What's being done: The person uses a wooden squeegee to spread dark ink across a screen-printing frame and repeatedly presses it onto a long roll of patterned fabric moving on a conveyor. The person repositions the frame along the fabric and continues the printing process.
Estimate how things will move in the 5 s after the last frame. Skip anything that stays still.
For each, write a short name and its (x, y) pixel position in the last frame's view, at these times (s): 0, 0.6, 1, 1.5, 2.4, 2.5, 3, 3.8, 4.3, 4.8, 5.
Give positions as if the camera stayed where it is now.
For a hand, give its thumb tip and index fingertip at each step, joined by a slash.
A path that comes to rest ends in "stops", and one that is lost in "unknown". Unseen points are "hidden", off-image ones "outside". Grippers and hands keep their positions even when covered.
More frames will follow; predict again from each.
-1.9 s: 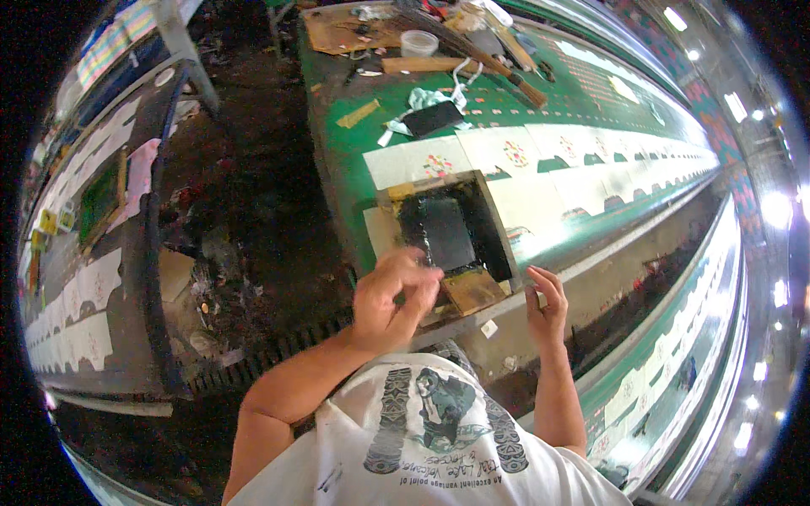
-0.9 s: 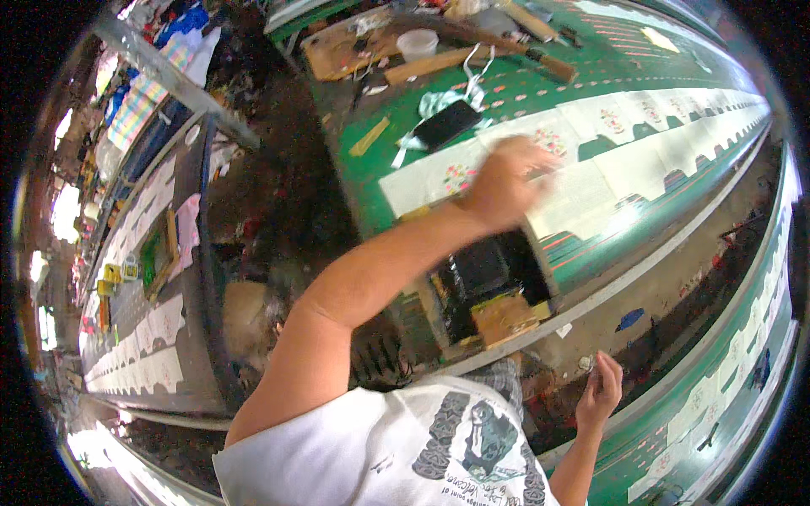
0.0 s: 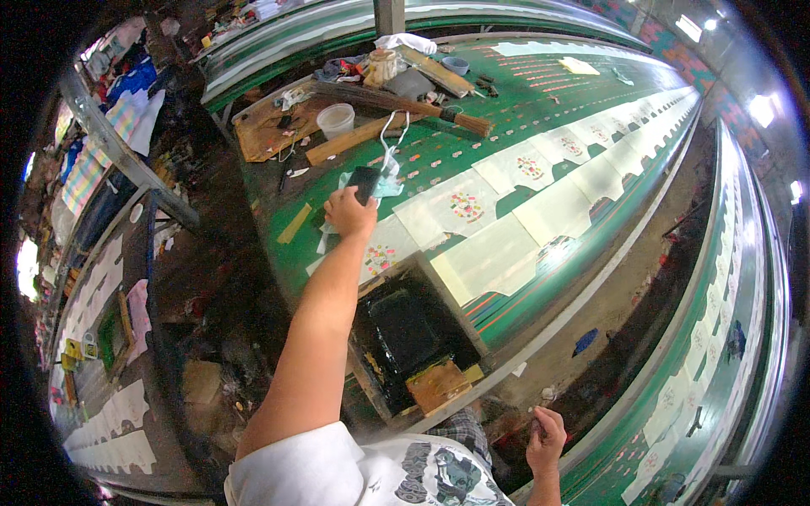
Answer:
left hand: (371, 200)/(353, 188) (364, 196)/(345, 184) (365, 195)/(344, 183) (366, 191)/(343, 179) (290, 226)/(280, 219) (275, 245)/(267, 239) (263, 286)/(261, 282) (273, 340)/(266, 333) (339, 241)/(315, 217) (356, 218)/(329, 183) (356, 218)/(333, 183)
right hand: (538, 425)/(536, 411) (524, 427)/(524, 408) (520, 430)/(518, 410) (515, 428)/(513, 409) (515, 418)/(510, 410) (519, 416)/(510, 411) (514, 417)/(510, 414) (506, 339)/(509, 333) (535, 329)/(531, 322) (566, 344)/(561, 335) (560, 339)/(557, 330)

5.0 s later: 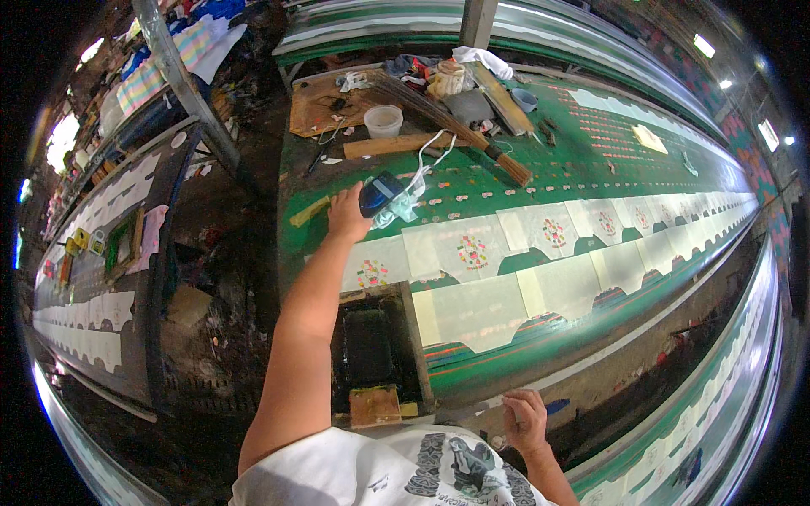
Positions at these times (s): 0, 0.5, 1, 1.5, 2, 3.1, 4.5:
left hand: (371, 221)/(360, 182) (308, 250)/(304, 240) (351, 390)/(346, 392) outside outside/(506, 486) (335, 378)/(327, 358) (337, 386)/(336, 368)
right hand: (508, 410)/(506, 402) (468, 414)/(465, 409) (385, 428)/(376, 423) (356, 455)/(343, 451) (358, 465)/(346, 461) (402, 414)/(379, 400) (391, 412)/(373, 398)

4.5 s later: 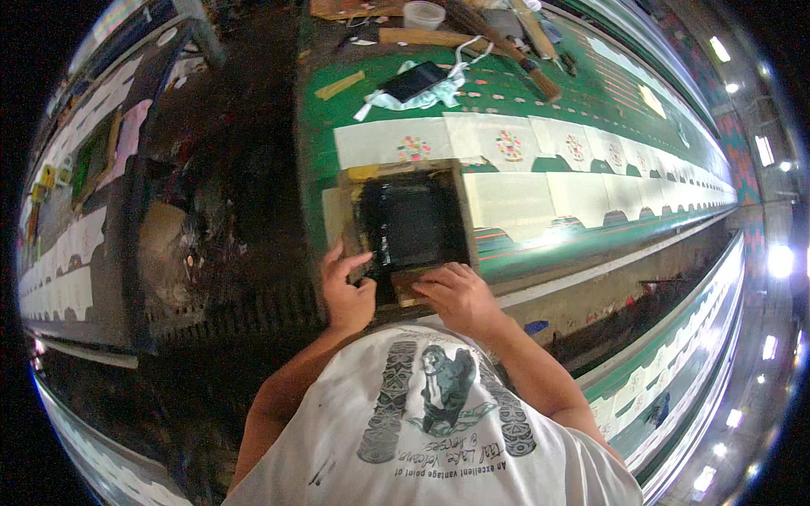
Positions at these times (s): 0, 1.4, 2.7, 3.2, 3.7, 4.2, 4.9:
wooden screen-printing frame: (408, 233) (515, 214) (523, 220) (575, 211) stops
wooden squeegee: (415, 286) (536, 249) (530, 265) (583, 251) (597, 247) (596, 230) (588, 210)
left hand: (362, 279)/(365, 256) (480, 253)/(482, 235) (480, 254)/(485, 237) (548, 240)/(554, 231) (555, 236)/(557, 230) stops
right hand: (434, 302)/(417, 286) (549, 250)/(534, 247) (552, 276)/(551, 256) (606, 253)/(606, 241) (608, 262)/(610, 247) (607, 230)/(598, 226) (599, 219)/(588, 207)

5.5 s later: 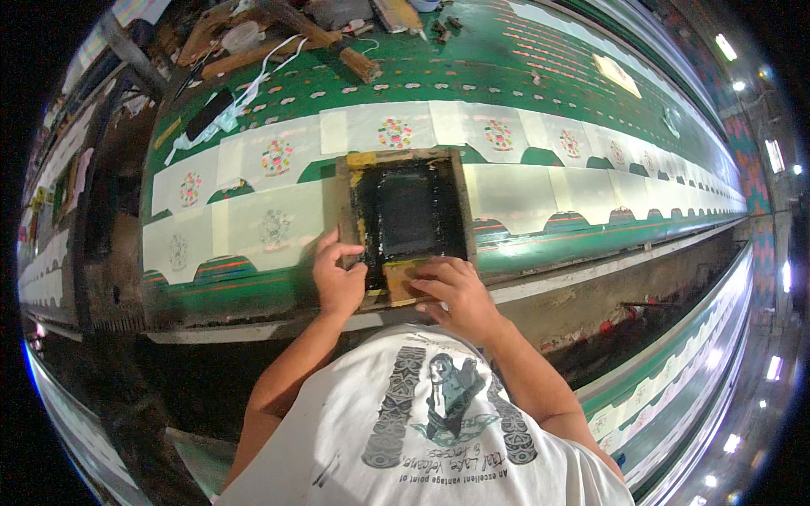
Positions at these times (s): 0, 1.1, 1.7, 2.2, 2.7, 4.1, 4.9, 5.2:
wooden screen-printing frame: (406, 224) (517, 210) (524, 209) (522, 213) (518, 214) (584, 203) stops
wooden squeegee: (409, 281) (531, 260) (519, 175) (522, 213) (528, 261) (597, 244) (593, 209) (599, 238)
left hand: (355, 263)/(356, 250) (475, 246)/(479, 242) (486, 235)/(479, 213) (483, 234)/(480, 215) (478, 244)/(480, 219) (556, 230)/(559, 222) (561, 224)/(564, 208) (559, 223)/(559, 205)
right hand: (428, 303)/(417, 279) (541, 280)/(537, 260) (539, 182)/(521, 171) (540, 223)/(519, 208) (542, 280)/(533, 258) (608, 257)/(602, 242) (604, 217)/(592, 203) (610, 249)/(599, 233)

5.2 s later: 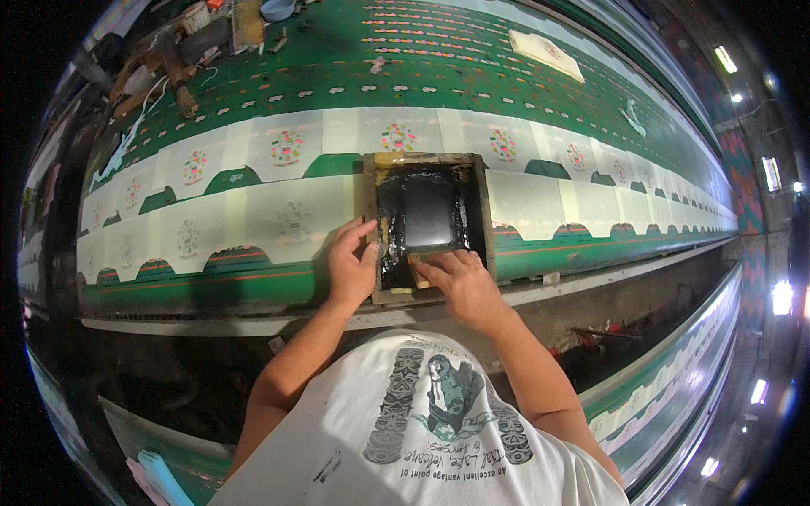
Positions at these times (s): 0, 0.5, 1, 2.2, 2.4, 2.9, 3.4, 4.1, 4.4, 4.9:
wooden screen-printing frame: (427, 224) (432, 224) (521, 220) (528, 219) (527, 220) (529, 220) (536, 222) (596, 220) stops
wooden squeegee: (428, 269) (442, 282) (442, 282) (536, 186) (534, 190) (541, 256) (546, 266) (546, 266) (604, 258) (602, 235)
left hand: (374, 246)/(372, 223) (379, 260)/(384, 245) (473, 250)/(482, 243) (486, 234)/(489, 225) (485, 237)/(488, 226) (488, 237)/(490, 226) (492, 248)/(498, 236) (564, 242)/(570, 236) (565, 240)/(570, 234) (571, 235)/(573, 213)
right hand: (445, 285)/(421, 262) (475, 286)/(479, 265) (554, 279)/(557, 263) (548, 193)/(534, 183) (545, 199)/(530, 187) (549, 269)/(536, 250) (569, 271)/(573, 254) (619, 267)/(620, 256) (617, 272)/(619, 258) (616, 236)/(608, 231)

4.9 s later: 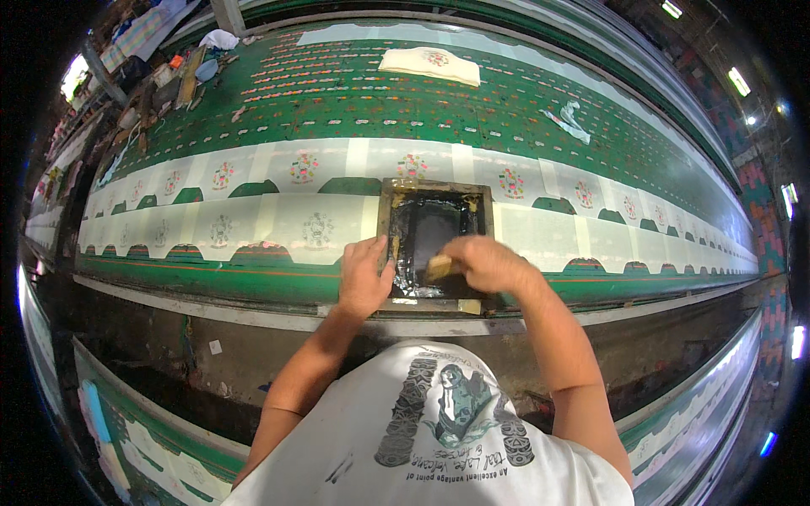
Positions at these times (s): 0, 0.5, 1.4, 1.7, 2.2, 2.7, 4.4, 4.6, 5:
wooden screen-printing frame: (434, 245) (434, 247) (434, 249) (453, 244) (539, 252) stops
wooden squeegee: (443, 267) (434, 215) (432, 297) (456, 300) (456, 300) (541, 295) (532, 265) (544, 230) (536, 218)
left hand: (386, 263)/(383, 236) (385, 258)/(387, 241) (388, 275)/(392, 249) (402, 273)/(409, 261) (495, 275)/(500, 265) (500, 275)/(504, 264) (499, 255)/(501, 217) stops
right hand: (464, 268)/(450, 260) (451, 226)/(432, 212) (456, 309)/(455, 289) (496, 305)/(500, 287) (569, 308)/(572, 291) (554, 310)/(551, 294) (541, 266)/(525, 258) (555, 231)/(543, 220) (556, 227)/(540, 214)

